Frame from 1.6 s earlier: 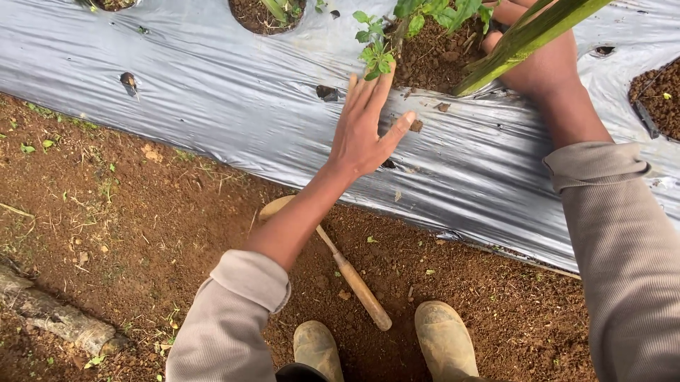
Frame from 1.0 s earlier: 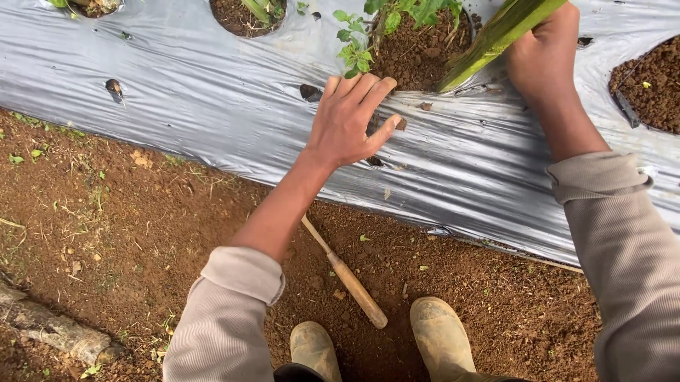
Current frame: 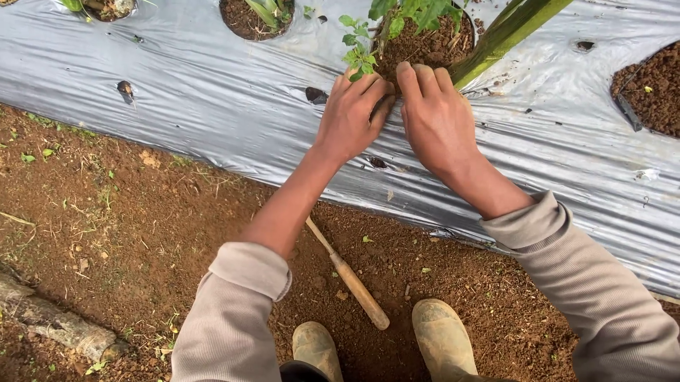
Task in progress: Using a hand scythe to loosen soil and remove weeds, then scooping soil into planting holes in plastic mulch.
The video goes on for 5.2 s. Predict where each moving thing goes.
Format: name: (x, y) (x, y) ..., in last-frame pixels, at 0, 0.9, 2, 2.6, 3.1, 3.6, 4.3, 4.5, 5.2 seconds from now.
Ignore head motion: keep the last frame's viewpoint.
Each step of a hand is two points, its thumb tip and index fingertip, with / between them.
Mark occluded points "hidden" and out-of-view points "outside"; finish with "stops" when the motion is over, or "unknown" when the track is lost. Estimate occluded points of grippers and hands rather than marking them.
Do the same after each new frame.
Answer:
hand sickle with wooden handle: (325, 244) (325, 244) (325, 244) (325, 244) (299, 245) (302, 231) (305, 217) (306, 216) (346, 235)
left hand: (390, 98)/(390, 94) (411, 86)/(422, 63) (382, 140)/(380, 96) (321, 192)/(307, 179) unknown
right hand: (414, 101)/(404, 66) (504, 51)/(475, 39) (413, 207)/(404, 202) (338, 276)/(351, 255) (307, 273)/(309, 265) (310, 266)/(306, 257) (311, 259)/(308, 253) (309, 257)/(309, 254) (348, 274)/(345, 265)

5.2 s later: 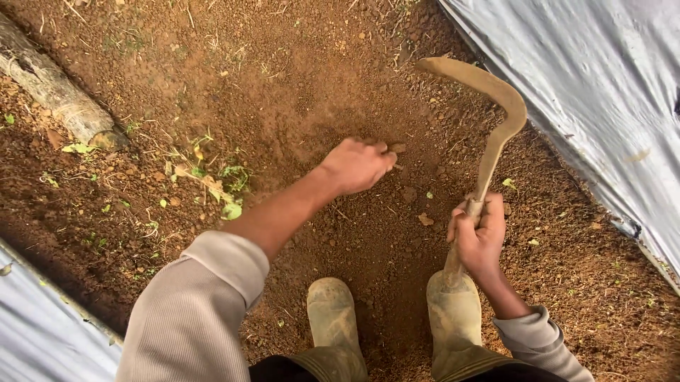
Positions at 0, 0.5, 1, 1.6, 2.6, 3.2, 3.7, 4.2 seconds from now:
hand sickle with wooden handle: (488, 164) (503, 162) (502, 153) (502, 148) (440, 163) (424, 157) (421, 175) (393, 188)
left hand: (379, 165)/(385, 166) (393, 171)/(396, 167) (410, 96)/(402, 83) (392, 78)/(416, 66) (343, 191)/(334, 198) (337, 206)/(332, 204) (310, 206)/(302, 185) (305, 194)/(285, 172)
right hand: (464, 209)/(469, 198) (477, 204)/(485, 193) (478, 197)/(482, 192) (480, 193)/(482, 189) (422, 204)/(420, 197) (410, 192)/(409, 190) (413, 205)/(412, 209) (402, 211)/(398, 217)

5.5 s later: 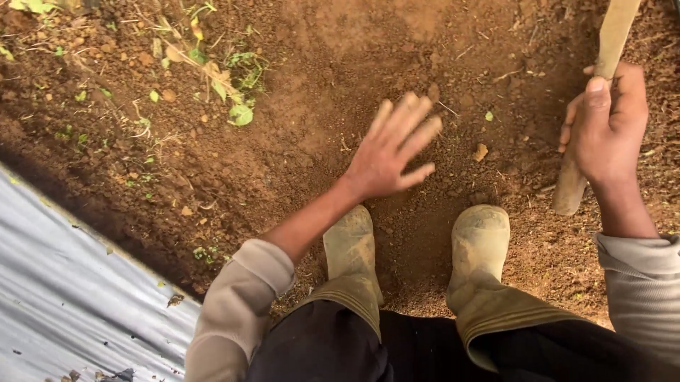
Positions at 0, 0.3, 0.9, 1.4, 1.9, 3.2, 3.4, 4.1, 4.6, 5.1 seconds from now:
hand sickle with wooden handle: (611, 45) (607, 60) outside (674, 180) outside (555, 194) (590, 208) (513, 190) (517, 185) (475, 179)
left hand: (438, 171)/(440, 127) (450, 234)/(486, 208) (510, 205)/(551, 196) (508, 152)/(532, 116) (514, 104)/(530, 96) (488, 89)/(515, 57) (486, 88)/(511, 54) (502, 80)/(525, 39) (437, 71)/(444, 27) (404, 117)/(385, 77)
right hand: (594, 78)/(586, 80) (596, 90)/(585, 89) outside (630, 211)/(624, 221) (636, 214)/(621, 208) (523, 211)/(511, 209) (538, 218)/(529, 212) (490, 208)/(478, 209) (497, 203)/(485, 203) (461, 199)/(449, 196)

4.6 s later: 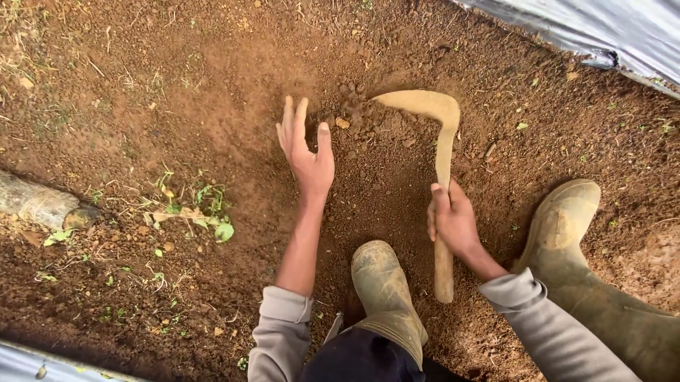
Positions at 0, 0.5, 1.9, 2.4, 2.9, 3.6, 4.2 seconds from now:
hand sickle with wooden handle: (443, 161) (412, 175) (505, 132) (506, 131) (508, 129) (508, 127) (503, 139)
left hand: (321, 123)/(304, 96) (322, 164)/(293, 146) (393, 130)/(383, 135) (396, 131)/(387, 91) (434, 149)/(444, 139) (225, 150)/(229, 141) (285, 120)/(271, 100)
right hand: (440, 183)/(431, 188) (411, 196)/(403, 199) (489, 157)/(482, 164) (491, 153)/(485, 160) (491, 156)/(486, 162) (498, 154)/(500, 148) (411, 168)/(423, 139)

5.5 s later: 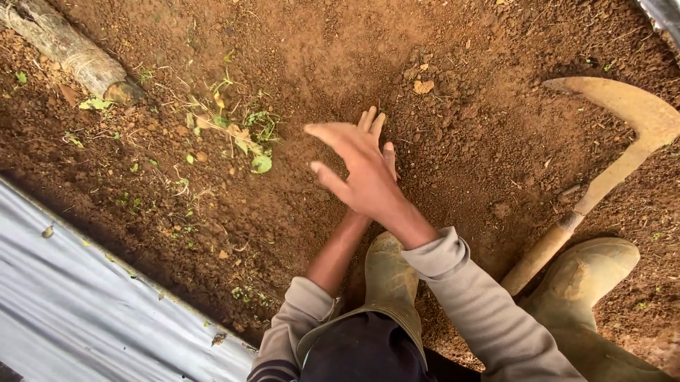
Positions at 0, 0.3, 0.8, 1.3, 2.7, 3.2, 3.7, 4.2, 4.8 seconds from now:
handful of loose brown soil: (430, 133) (430, 133) (443, 98) (439, 112) outside hidden outside outside hidden
left hand: (394, 141)/(376, 108) (399, 127)/(382, 92) (441, 96)/(449, 59) (431, 101)/(446, 81) unknown
right hand: (365, 139)/(353, 136) (479, 138)/(491, 111) (447, 110)/(463, 72) (459, 108)/(457, 77) unknown

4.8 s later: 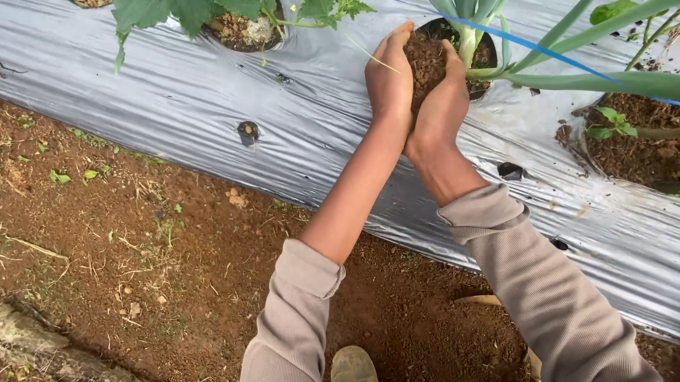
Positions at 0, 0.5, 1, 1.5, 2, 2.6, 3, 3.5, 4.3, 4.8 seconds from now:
handful of loose brown soil: (425, 64) (411, 54) (428, 61) (429, 65) (431, 83) (433, 76) (434, 76) (438, 55) (435, 82) (435, 82)
left hand: (404, 40)/(415, 23) (411, 18)/(415, 18) (393, 18)/outside (406, 75)/(409, 69) (405, 89)/(407, 83) (408, 86)/(396, 89) (409, 94)/(400, 96) (395, 81)/(410, 71) (410, 158)/(421, 131) (378, 162)/(383, 144)
right hand: (452, 59)/(446, 41) (422, 39)/(418, 1) (399, 127)/(406, 78) (388, 144)/(404, 93) (401, 175)/(411, 135) (399, 155)/(412, 107) (403, 150)/(419, 104) (384, 115)/(416, 60) (425, 178)/(438, 131) (391, 246)/(376, 213)

